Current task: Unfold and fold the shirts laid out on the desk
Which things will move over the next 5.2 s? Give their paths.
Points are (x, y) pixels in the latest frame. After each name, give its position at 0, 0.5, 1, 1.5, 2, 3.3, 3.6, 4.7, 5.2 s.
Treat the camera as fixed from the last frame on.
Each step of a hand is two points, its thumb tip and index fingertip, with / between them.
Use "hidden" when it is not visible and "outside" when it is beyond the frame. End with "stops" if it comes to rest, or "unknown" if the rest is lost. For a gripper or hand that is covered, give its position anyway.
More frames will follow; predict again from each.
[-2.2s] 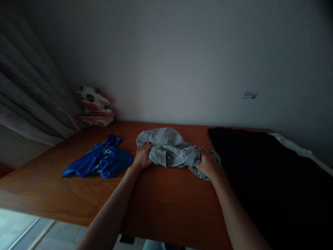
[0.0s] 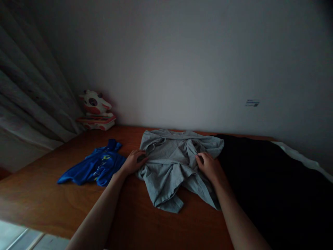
grey T-shirt: (174, 163) (176, 162) (176, 162) (177, 160) (175, 161) (175, 192) (177, 177) (174, 184) (174, 190)
left hand: (148, 158)/(148, 156) (130, 148)/(128, 145) (165, 182)/(167, 171) (161, 176)/(158, 173) (155, 188)/(159, 181) (99, 203)/(106, 192) unknown
right hand: (197, 156)/(197, 156) (219, 152)/(218, 153) (202, 157)/(205, 160) (210, 161)/(216, 156) (207, 200)/(207, 193) outside/(250, 225) (250, 187)/(248, 178) (252, 212)/(254, 219) (245, 202)/(250, 210)

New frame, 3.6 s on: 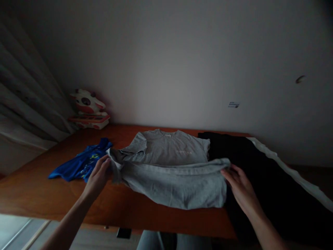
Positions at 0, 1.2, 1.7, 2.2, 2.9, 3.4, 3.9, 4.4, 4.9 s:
grey T-shirt: (169, 169) (167, 175) (167, 180) (166, 178) (165, 179) (165, 179) (166, 177) (165, 177) (163, 175)
blue printed shirt: (86, 162) (86, 162) (86, 162) (86, 162) (86, 162) (86, 162) (85, 164) (76, 163) (76, 163)
right hand: (222, 173)/(223, 167) (222, 191)/(225, 195) (219, 184)/(222, 190) (232, 188)/(239, 191) (217, 186)/(212, 187) (194, 189)/(193, 180) (195, 188)/(193, 182) stops

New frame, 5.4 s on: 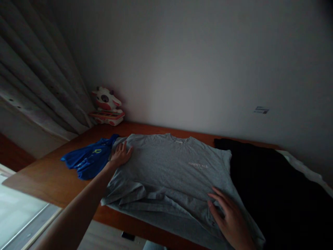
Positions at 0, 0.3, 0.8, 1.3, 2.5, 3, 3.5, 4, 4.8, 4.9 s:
left hand: (133, 148)/(126, 142) (139, 151)/(136, 144) (154, 155)/(152, 147) (161, 159)/(157, 149) (162, 159)/(157, 150) (162, 159)/(157, 150) (162, 159)/(157, 149) (162, 159)/(157, 150) (164, 161)/(158, 150) (160, 158)/(156, 148)
right hand: (210, 203)/(209, 195) (210, 202)/(208, 195) (212, 196)/(207, 191) (223, 162)/(226, 169) (210, 176)/(205, 172) (245, 170)/(245, 171) (256, 174)/(264, 173) (225, 170)/(229, 164) (185, 165)/(189, 158) (185, 165)/(189, 158)

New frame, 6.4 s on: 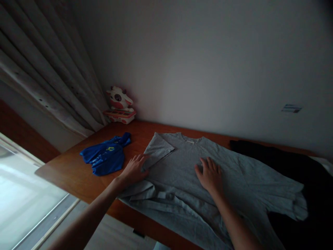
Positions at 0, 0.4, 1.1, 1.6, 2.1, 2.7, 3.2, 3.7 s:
grey T-shirt: (186, 181) (181, 183) (179, 182) (181, 183) (186, 180) (195, 179) stops
left hand: (148, 169)/(151, 158) (147, 166)/(149, 166) (147, 167)/(149, 167) (147, 168)/(149, 167) (151, 164)/(153, 161) (168, 142)/(162, 136) (176, 152)/(174, 145) (177, 156)/(178, 149)
right hand: (198, 166)/(201, 159) (194, 161)/(197, 157) (176, 149)/(175, 146) (176, 157)/(177, 153) (166, 167)/(166, 159) (165, 168)/(167, 158) (186, 153)/(182, 154) (185, 153)/(182, 153)

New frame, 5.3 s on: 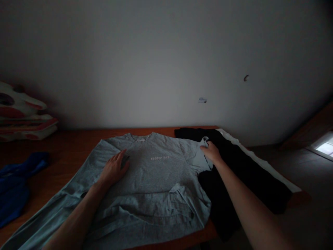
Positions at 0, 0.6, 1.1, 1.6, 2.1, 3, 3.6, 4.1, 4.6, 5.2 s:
left hand: (128, 161)/(125, 150) (131, 160)/(131, 150) (159, 150)/(157, 149) (151, 153)/(151, 147) (171, 142)/(173, 143) (171, 152)/(172, 146) (155, 152)/(152, 151) (162, 160)/(163, 155) (160, 162)/(163, 154) (150, 157)/(154, 151)

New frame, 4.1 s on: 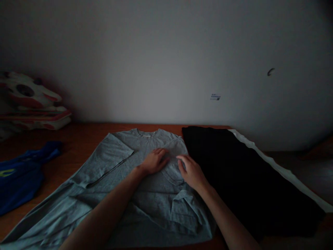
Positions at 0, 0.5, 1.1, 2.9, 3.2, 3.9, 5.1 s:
grey T-shirt: (145, 185) (145, 185) (145, 185) (141, 177) (142, 177) (143, 174) (140, 205)
left hand: (167, 158)/(169, 153) (166, 159)/(169, 152) (155, 154)/(160, 148) (58, 186)/(64, 187) (74, 180)/(74, 174) (73, 162)/(73, 167) (60, 184)/(61, 191)
right hand: (180, 161)/(175, 159) (168, 155)/(174, 147) (166, 158)/(168, 152) (209, 171)/(205, 170) (198, 177)/(199, 163) (200, 157)/(198, 161) (201, 180)/(198, 184)

